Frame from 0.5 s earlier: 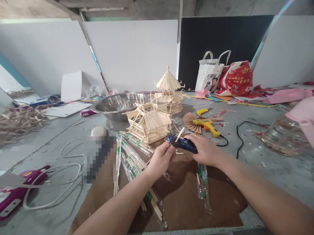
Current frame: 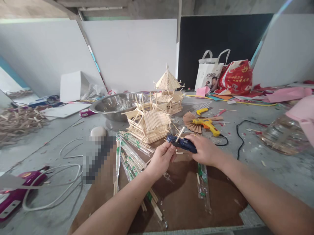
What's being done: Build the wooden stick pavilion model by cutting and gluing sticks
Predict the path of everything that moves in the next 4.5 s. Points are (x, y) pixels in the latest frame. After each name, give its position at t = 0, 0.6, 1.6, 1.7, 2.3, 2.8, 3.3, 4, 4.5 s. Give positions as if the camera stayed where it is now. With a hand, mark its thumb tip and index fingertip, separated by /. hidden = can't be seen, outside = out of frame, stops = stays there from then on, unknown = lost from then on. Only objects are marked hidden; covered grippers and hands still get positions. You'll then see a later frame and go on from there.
left hand: (177, 145)/(174, 155) (177, 144)/(175, 153) (178, 144)/(177, 152) (178, 146)/(177, 153) (177, 148)/(177, 154) (178, 144)/(179, 149) (178, 147)/(177, 153) (177, 149)/(178, 155) (177, 144)/(178, 148)

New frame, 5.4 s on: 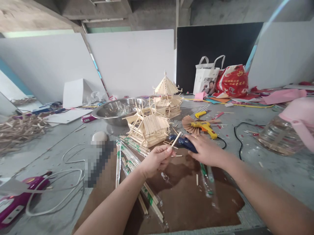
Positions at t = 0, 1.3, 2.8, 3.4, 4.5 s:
short wooden stick: (176, 140) (178, 154) (178, 147) (147, 137) (142, 136)
left hand: (172, 148)/(173, 157) (175, 156)/(173, 159) (179, 155)/(182, 158) (150, 134)/(149, 141) (147, 133)/(146, 140)
right hand: (190, 151)/(184, 137) (182, 153)/(186, 157) (178, 150)/(180, 151) (176, 156)/(177, 157) (176, 158)/(177, 160)

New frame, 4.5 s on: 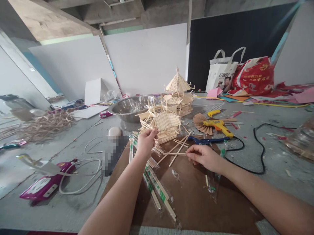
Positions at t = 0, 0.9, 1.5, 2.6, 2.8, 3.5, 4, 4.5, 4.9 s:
short wooden stick: (154, 132) (153, 131) (152, 130) (151, 129) (153, 132) (188, 150) (195, 169) stops
longer wooden stick: (174, 154) (174, 154) (174, 154) (174, 154) (174, 154) (177, 152) (179, 150) (170, 137) (156, 132)
left hand: (158, 129)/(157, 136) (159, 130)/(159, 139) (159, 131)/(158, 139) (158, 132)/(157, 141) (160, 134)/(160, 140) (184, 155)/(183, 161) (183, 150)/(182, 153) (171, 138)/(172, 140) (161, 131)/(160, 134)
right hand: (187, 155)/(187, 157) (188, 155)/(188, 158) (191, 152)/(190, 154) (193, 150)/(191, 152) (193, 152)/(190, 154) (189, 148)/(188, 150) (196, 142)/(195, 144) (197, 144)/(193, 136) (193, 150)/(190, 152)

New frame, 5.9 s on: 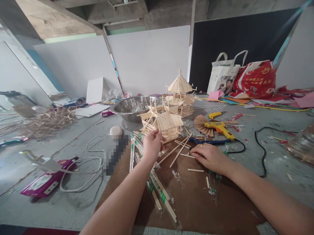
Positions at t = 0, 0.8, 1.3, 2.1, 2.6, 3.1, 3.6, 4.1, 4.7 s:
dark blue cutting pliers: (204, 142) (204, 142) (204, 142) (204, 142) (209, 150) (206, 143) (209, 134) (204, 139) (204, 140)
longer wooden stick: (156, 131) (156, 131) (156, 131) (156, 131) (157, 131) (176, 137) (180, 136) (182, 141) (181, 141)
left hand: (162, 131)/(163, 135) (163, 133)/(163, 134) (163, 134)/(163, 134) (164, 133)/(163, 134) (164, 133)/(164, 135) (176, 140)/(178, 141) (173, 139)/(175, 139) (177, 142)/(180, 141) (177, 143)/(180, 143)
right hand: (193, 154)/(191, 156) (193, 154)/(191, 156) (193, 154)/(191, 156) (195, 151)/(193, 152) (212, 164)/(208, 140) (219, 146)/(208, 138) (215, 140)/(209, 129) (208, 145)/(202, 135) (208, 146)/(202, 136)

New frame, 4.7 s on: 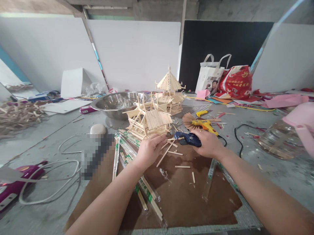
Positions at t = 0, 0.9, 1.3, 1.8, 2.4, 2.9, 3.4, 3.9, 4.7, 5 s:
dark blue cutting pliers: (190, 138) (189, 138) (194, 132) (188, 139) (188, 142) stops
longer wooden stick: (169, 140) (169, 140) (171, 134) (150, 134) (146, 131) (144, 129) stops
left hand: (165, 142)/(168, 142) (165, 141)/(167, 142) (169, 143)/(168, 148) (156, 132)/(154, 137) (153, 132)/(153, 136) (154, 133)/(153, 136) (151, 131)/(152, 135) (152, 130)/(150, 135) (152, 129)/(149, 135) (153, 131)/(152, 137)
right hand: (194, 144)/(190, 135) (192, 144)/(191, 138) (194, 138)/(193, 131) (191, 144)/(189, 137) (192, 147)/(187, 139) stops

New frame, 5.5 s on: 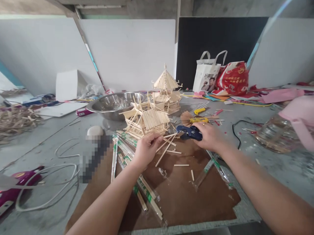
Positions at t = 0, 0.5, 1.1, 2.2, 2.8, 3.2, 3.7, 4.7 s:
dark blue cutting pliers: (191, 133) (188, 136) (187, 137) (189, 136) (188, 138) stops
right hand: (195, 137)/(191, 127) (192, 139)/(190, 131) (193, 141)/(189, 132) (196, 140)/(188, 131) (195, 143)/(186, 133) stops

